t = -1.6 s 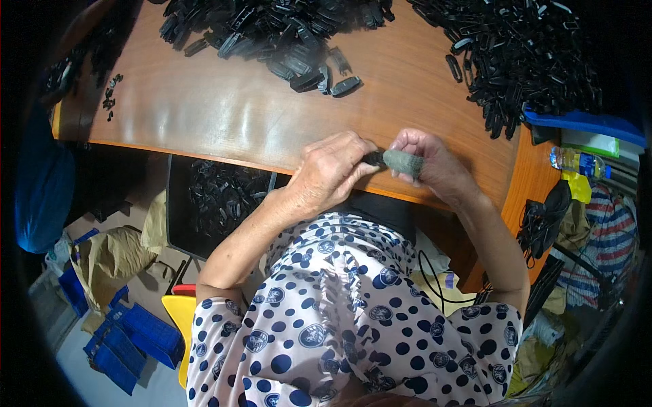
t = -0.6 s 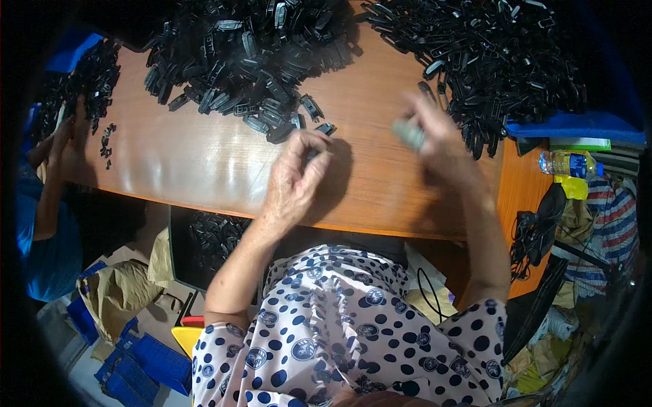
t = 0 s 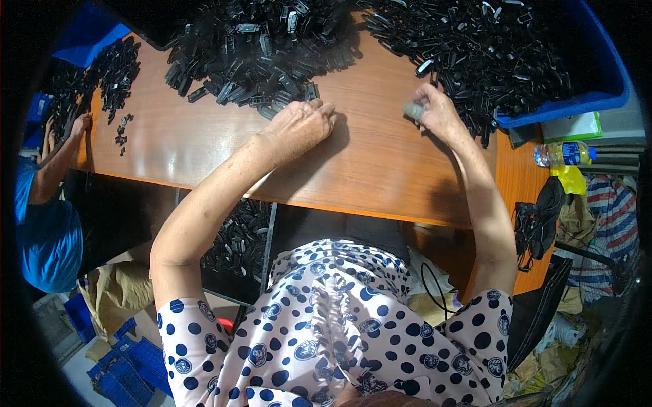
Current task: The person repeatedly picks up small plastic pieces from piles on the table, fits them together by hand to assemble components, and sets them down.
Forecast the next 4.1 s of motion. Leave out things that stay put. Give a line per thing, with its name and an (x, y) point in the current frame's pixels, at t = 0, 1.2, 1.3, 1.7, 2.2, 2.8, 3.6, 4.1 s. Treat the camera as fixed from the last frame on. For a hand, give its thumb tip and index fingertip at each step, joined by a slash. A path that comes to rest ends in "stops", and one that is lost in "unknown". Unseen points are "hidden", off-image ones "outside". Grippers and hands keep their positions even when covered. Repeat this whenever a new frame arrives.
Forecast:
black plastic clip body: hidden (366, 183) (366, 184) (372, 194) (377, 161) (357, 147) hidden hidden
black plastic loop frame: (433, 81) (381, 186) (380, 188) (380, 195) (381, 170) (360, 146) hidden hidden
black plastic clip body: hidden hidden hidden hidden hidden (293, 116) (293, 116) (280, 120)
left hand: (315, 125)/(324, 118) (367, 193)/(374, 170) (368, 194)/(372, 174) (372, 201)/(373, 187) (370, 160)/(375, 155) (353, 152)/(353, 131) (303, 139)/(293, 126) (280, 133)/(282, 121)
right hand: (411, 108)/(414, 104) (391, 189)/(387, 178) (390, 192)/(386, 181) (386, 196)/(382, 190) (386, 157)/(357, 139) (366, 150)/(361, 124) (354, 101)/(358, 80) (345, 115)/(344, 97)

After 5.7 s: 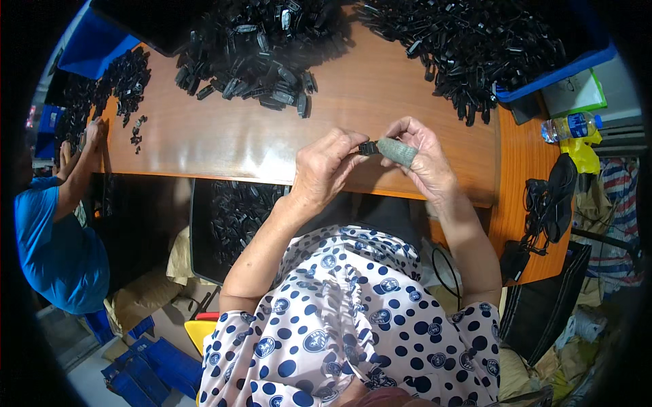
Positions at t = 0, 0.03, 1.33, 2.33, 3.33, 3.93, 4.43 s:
black plastic clip body: (365, 149) (364, 150) (338, 133) (329, 139) stops
black plastic loop frame: (377, 148) (376, 149) (344, 138) (329, 139) stops
black plastic clip body: (303, 105) (303, 105) (303, 105) (306, 105) (323, 120) (345, 138) (342, 174)
black plastic loop frame: hidden hidden hidden hidden (371, 88) (374, 136) (355, 172)
left hand: (360, 155)/(363, 137) (359, 156)/(363, 138) (336, 126)/(348, 125) (299, 113)/(295, 107) (330, 127)/(327, 112) (351, 147)/(351, 130) (342, 183)/(336, 169)
right hand: (389, 141)/(391, 129) (387, 142)/(388, 131) (348, 129)/(334, 107) (420, 45)/(421, 19) (374, 88)/(367, 74) (382, 151)/(370, 126) (359, 170)/(359, 156)

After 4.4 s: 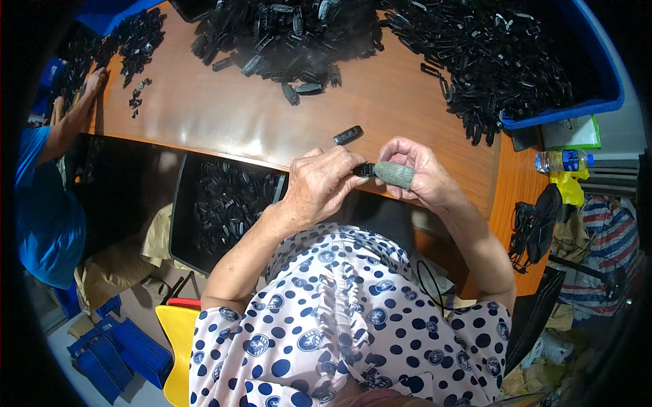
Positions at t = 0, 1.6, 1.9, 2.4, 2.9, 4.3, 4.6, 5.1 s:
black plastic clip body: (290, 94) (290, 94) (290, 94) (299, 115) (356, 147) (345, 117) hidden hidden
black plastic loop frame: hidden hidden (406, 77) (387, 107) (375, 148) (345, 122) hidden hidden
black plastic clip body: (309, 88) (309, 88) (309, 88) (309, 88) (309, 88) (309, 88) (318, 96) (322, 128)
left hand: (362, 179)/(358, 164) (285, 172)/(283, 158) (251, 143)/(244, 135) (309, 123)/(298, 115) (355, 159)/(357, 138) (354, 119)/(362, 122) (304, 114)/(321, 106) (330, 139)/(328, 124)
right hand: (380, 169)/(380, 156) (435, 74)/(426, 58) (408, 80)/(404, 72) (381, 111)/(383, 102) (386, 149)/(382, 139) (380, 132)/(375, 113) (443, 88)/(452, 86) (418, 72)/(408, 68)

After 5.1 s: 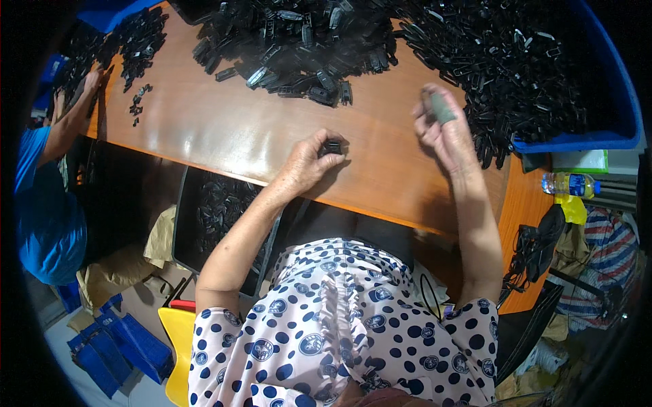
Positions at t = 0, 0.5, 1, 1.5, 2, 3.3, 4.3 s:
black plastic clip body: (331, 148) (358, 181) (365, 201) (359, 216) (331, 198) hidden hidden
black plastic loop frame: (426, 97) (374, 184) (379, 203) (371, 214) (338, 209) hidden hidden
black plastic loop frame: hidden hidden hidden hidden hidden (457, 105) (391, 195)
left hand: (339, 158)/(337, 143) (360, 192)/(355, 178) (369, 214)/(367, 196) (364, 225)/(358, 213) (332, 211)/(334, 190) (310, 103)/(312, 89) (376, 198)/(378, 181)
right hand: (435, 95)/(425, 89) (380, 185)/(377, 177) (384, 202)/(379, 197) (371, 214)/(373, 210) (341, 214)/(319, 176) (452, 120)/(453, 110) (406, 199)/(402, 182)

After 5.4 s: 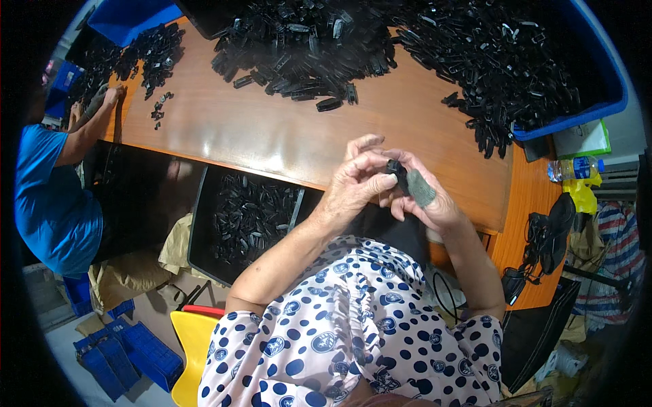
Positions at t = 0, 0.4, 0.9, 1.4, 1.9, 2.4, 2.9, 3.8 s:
black plastic clip body: (394, 172) (374, 153) hidden hidden hidden hidden hidden hidden
black plastic loop frame: (401, 182) (378, 156) hidden hidden hidden hidden hidden hidden
black plastic clip body: (329, 104) (329, 104) (336, 113) (343, 122) (377, 166) (382, 198) (376, 182) hidden
black plastic loop frame: hidden hidden (445, 98) (392, 124) (395, 167) (392, 197) (381, 193) hidden
left hand: (393, 176)/(393, 168) (377, 154)/(385, 158) (327, 109)/(325, 98) (349, 133)/(343, 122) (373, 174)/(372, 159) (378, 207)/(377, 194) (374, 188)/(375, 174) (349, 97)/(342, 86)
right hand: (405, 183)/(388, 156) (384, 162)/(372, 146) (451, 99)/(449, 94) (408, 125)/(404, 114) (406, 167)/(404, 154) (398, 195)/(395, 191) (389, 186)/(365, 157) (459, 102)/(458, 97)

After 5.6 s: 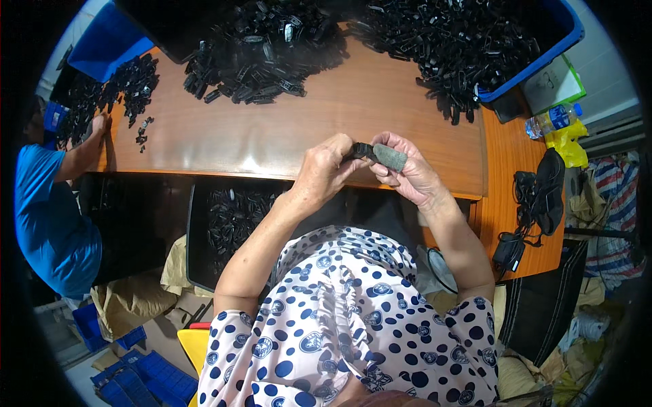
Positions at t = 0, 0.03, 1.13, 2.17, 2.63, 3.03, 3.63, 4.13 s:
black plastic clip body: (359, 151) (359, 151) (360, 132) hidden hidden hidden hidden hidden
black plastic loop frame: (372, 153) (372, 153) (369, 140) hidden hidden hidden hidden hidden
black plastic clip body: hidden hidden hidden hidden (300, 110) (295, 141) (315, 144) (298, 140)
black plastic loop frame: hidden hidden hidden hidden (394, 99) (385, 115) (333, 165) (317, 148)
black plastic loop frame: hidden hidden hidden hidden (365, 84) (321, 83) stops
left hand: (359, 160)/(351, 152) (359, 161)/(351, 153) (360, 142)/(360, 132) (275, 98)/(283, 86) (299, 117)/(296, 107) (301, 146)/(299, 140) (323, 147)/(322, 141) (305, 140)/(302, 135)
right hand: (381, 154)/(375, 143) (381, 154)/(374, 145) (378, 132)/(351, 129) (435, 89)/(430, 78) (399, 76)/(393, 68) (392, 106)/(389, 98) (378, 121)/(379, 108) (342, 165)/(324, 152)

